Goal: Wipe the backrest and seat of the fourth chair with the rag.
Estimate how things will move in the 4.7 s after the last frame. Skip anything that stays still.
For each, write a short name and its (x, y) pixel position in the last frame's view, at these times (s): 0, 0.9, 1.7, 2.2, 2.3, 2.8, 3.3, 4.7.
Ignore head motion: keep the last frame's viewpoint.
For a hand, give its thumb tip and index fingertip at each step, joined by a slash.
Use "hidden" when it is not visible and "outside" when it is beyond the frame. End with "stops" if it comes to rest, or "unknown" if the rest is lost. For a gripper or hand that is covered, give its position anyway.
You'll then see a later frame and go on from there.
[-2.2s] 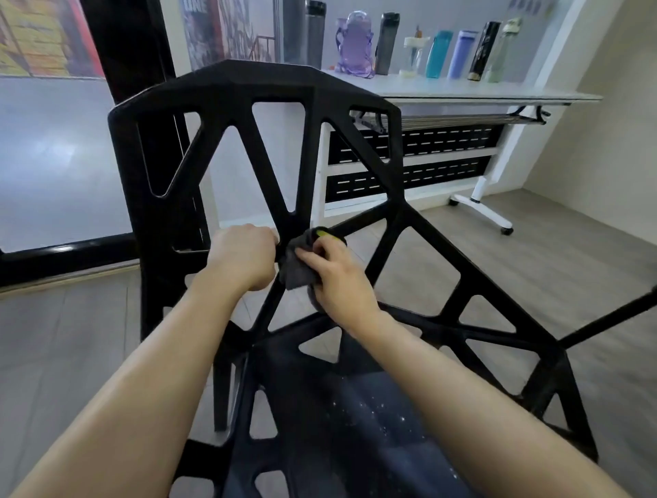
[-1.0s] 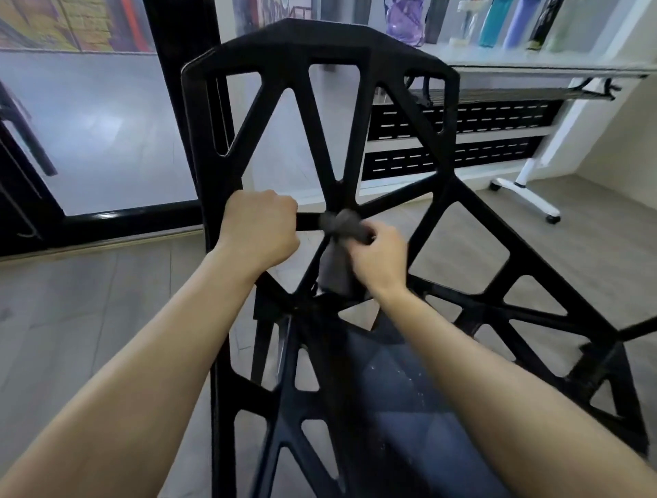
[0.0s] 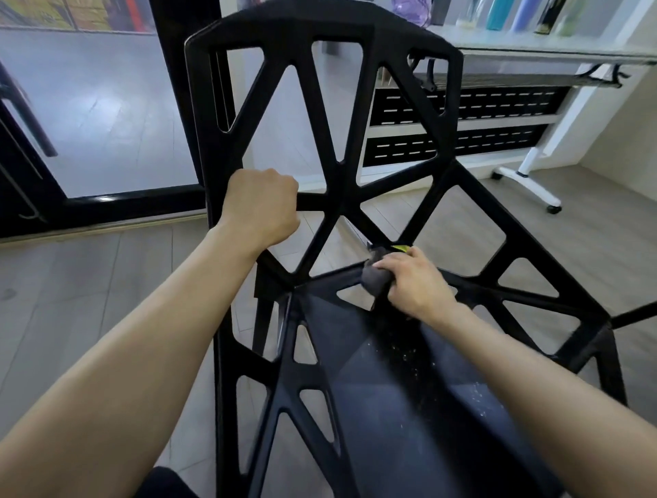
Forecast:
gray and yellow rag: (383, 271) (370, 268) (419, 278) (417, 266) (419, 267) (432, 275) (434, 247) (490, 304)
left hand: (277, 200)/(277, 206) (276, 201)/(277, 210) (359, 276)/(352, 266) (357, 279)/(349, 277) (355, 277)/(348, 275) (373, 289)/(345, 269) (379, 305)/(345, 258) (379, 305)/(340, 262)
right hand: (398, 287)/(378, 270) (381, 290)/(355, 268) (398, 300)/(392, 271) (397, 288)/(392, 259) (402, 289)/(398, 259) (413, 297)/(407, 264) (416, 274)/(402, 243) (461, 324)/(450, 298)

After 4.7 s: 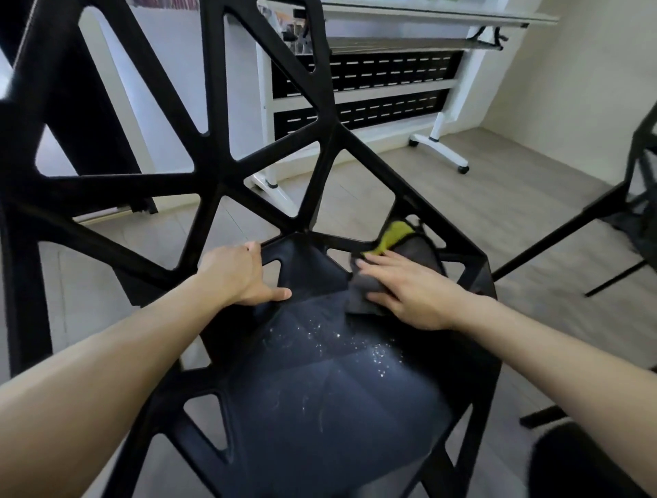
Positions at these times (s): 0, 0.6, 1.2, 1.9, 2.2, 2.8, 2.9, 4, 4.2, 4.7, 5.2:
gray and yellow rag: (395, 269) (419, 305) (448, 305) (454, 327) (471, 366) (454, 318) (450, 310) (353, 321) (344, 310) (312, 329) (241, 366)
left hand: (290, 290)/(245, 250) (293, 290)/(246, 253) (327, 290)/(330, 268) (327, 284)/(329, 275) (382, 298)/(333, 279) (388, 303)/(327, 265) (387, 282)/(326, 269) (95, 406)/(54, 473) (79, 340)/(65, 391) (104, 316)/(97, 354) (96, 317)/(85, 364)
right hand: (370, 294)/(359, 269) (393, 328)/(373, 302) (429, 323)/(416, 290) (413, 303)/(413, 301) (442, 352)/(460, 310) (439, 320)/(425, 283) (433, 312)/(422, 275) (324, 331)/(331, 282) (317, 310)/(324, 267) (271, 336)/(291, 281) (205, 408)/(221, 316)

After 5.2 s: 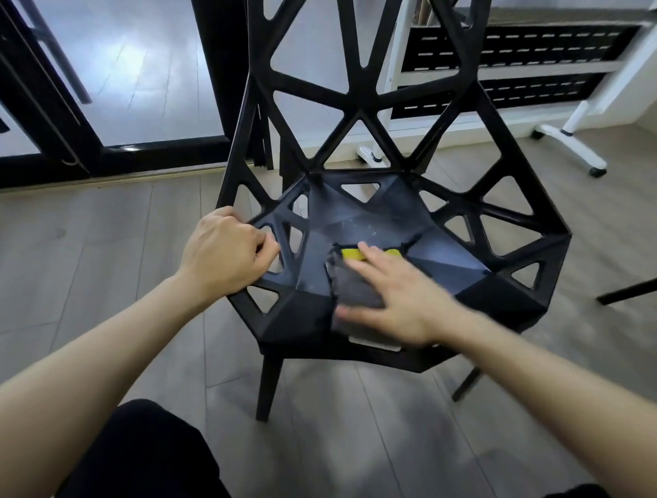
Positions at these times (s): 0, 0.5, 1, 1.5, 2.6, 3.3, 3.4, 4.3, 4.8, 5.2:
gray and yellow rag: (364, 292) (341, 297) (338, 302) (332, 285) (380, 276) (364, 238) (325, 270) (423, 226) (374, 265) (308, 294)
left hand: (270, 227)/(254, 261) (266, 227)/(250, 260) (261, 210)/(241, 172) (235, 230)/(216, 172) (230, 226)/(218, 169) (268, 251)/(264, 255) (267, 256)/(261, 269) (266, 259)/(252, 285) (266, 258)/(255, 281) (262, 256)/(257, 273)
right hand: (339, 311)/(350, 251) (326, 322)/(309, 269) (318, 328)/(312, 266) (306, 292)/(307, 244) (356, 287)/(354, 241) (333, 240)/(350, 213) (305, 281)/(302, 240) (402, 235)/(411, 205) (349, 278)/(344, 243) (266, 302)/(290, 248)

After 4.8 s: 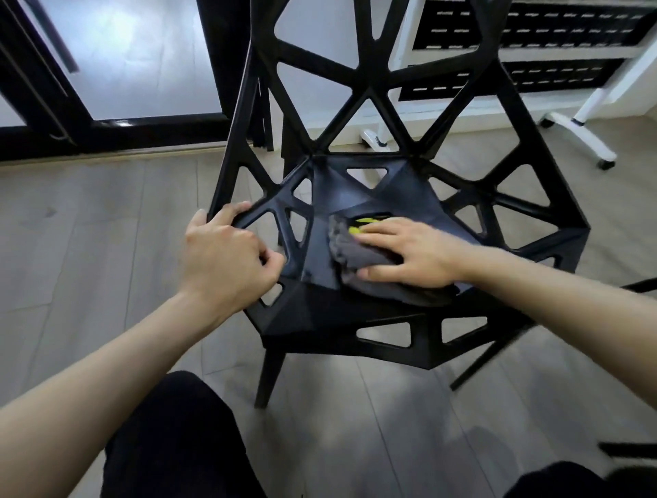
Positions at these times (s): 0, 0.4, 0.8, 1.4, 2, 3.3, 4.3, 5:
gray and yellow rag: (382, 259) (312, 288) (327, 300) (265, 289) (335, 313) (423, 317) (491, 317) (333, 291)
left hand: (267, 248)/(256, 272) (264, 246)/(257, 263) (251, 227)/(256, 250) (204, 216)/(217, 196) (206, 212)/(214, 197) (323, 254)/(327, 245) (352, 269)/(338, 276) (242, 126)/(240, 143)
right hand: (357, 272)/(350, 234) (267, 296)/(294, 238) (285, 313)/(320, 270) (247, 317)/(275, 258) (301, 301)/(343, 274) (397, 295)/(429, 267) (463, 303)/(508, 273) (293, 308)/(304, 247)

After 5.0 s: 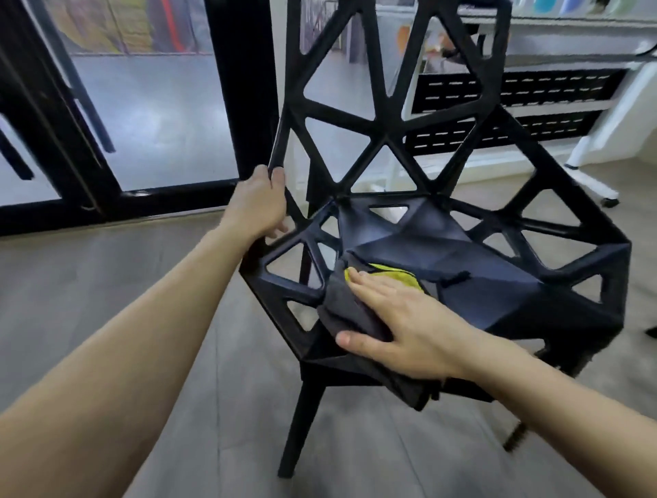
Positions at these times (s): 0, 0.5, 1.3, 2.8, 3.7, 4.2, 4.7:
gray and yellow rag: (378, 323) (371, 235) (340, 183) (281, 160) (320, 166) (305, 105) (336, 42)
left hand: (276, 170)/(270, 188) (278, 154)/(285, 176) (257, 165)/(271, 194) (238, 214)/(264, 207) (251, 199)/(267, 184) (258, 166)/(271, 166) (263, 167)/(284, 161)
right hand: (338, 343)/(340, 281) (358, 235)/(374, 219) (340, 203)/(340, 191) (285, 194)/(262, 156) (327, 160)/(320, 148) (322, 121)/(310, 93) (356, 49)/(350, 14)

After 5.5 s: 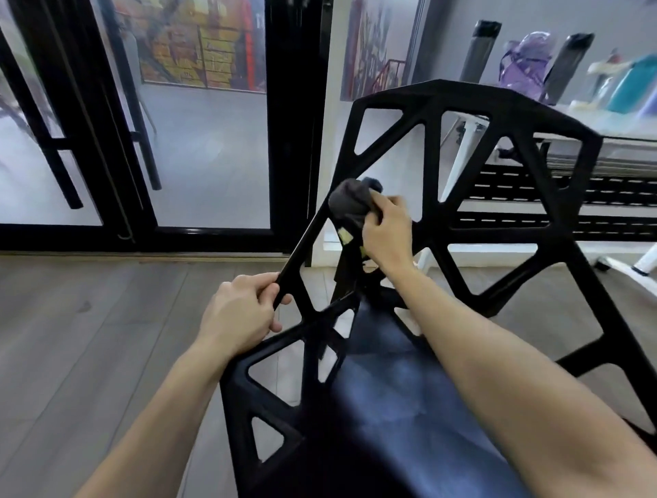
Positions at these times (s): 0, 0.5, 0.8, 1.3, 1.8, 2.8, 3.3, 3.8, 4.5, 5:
gray and yellow rag: (354, 211) (343, 221) (288, 297) (253, 407) (236, 390) (332, 410) (340, 399) (424, 367) (379, 403) (356, 428)
left hand: (270, 282)/(294, 282) (266, 294)/(281, 285) (224, 368)/(244, 348) (198, 371)/(216, 357) (223, 307)/(239, 336) (259, 300)/(275, 304) (261, 300)/(279, 315) (256, 303)/(272, 312) (305, 374)/(328, 332) (369, 397)/(357, 350)
right hand: (373, 215)/(367, 194) (353, 230)/(347, 209) (314, 305)/(304, 268) (246, 437)/(245, 394) (230, 397)/(239, 369) (336, 420)/(329, 388) (346, 421)/(352, 384) (434, 382)/(428, 336) (397, 390)/(391, 385) (362, 409)/(376, 370)

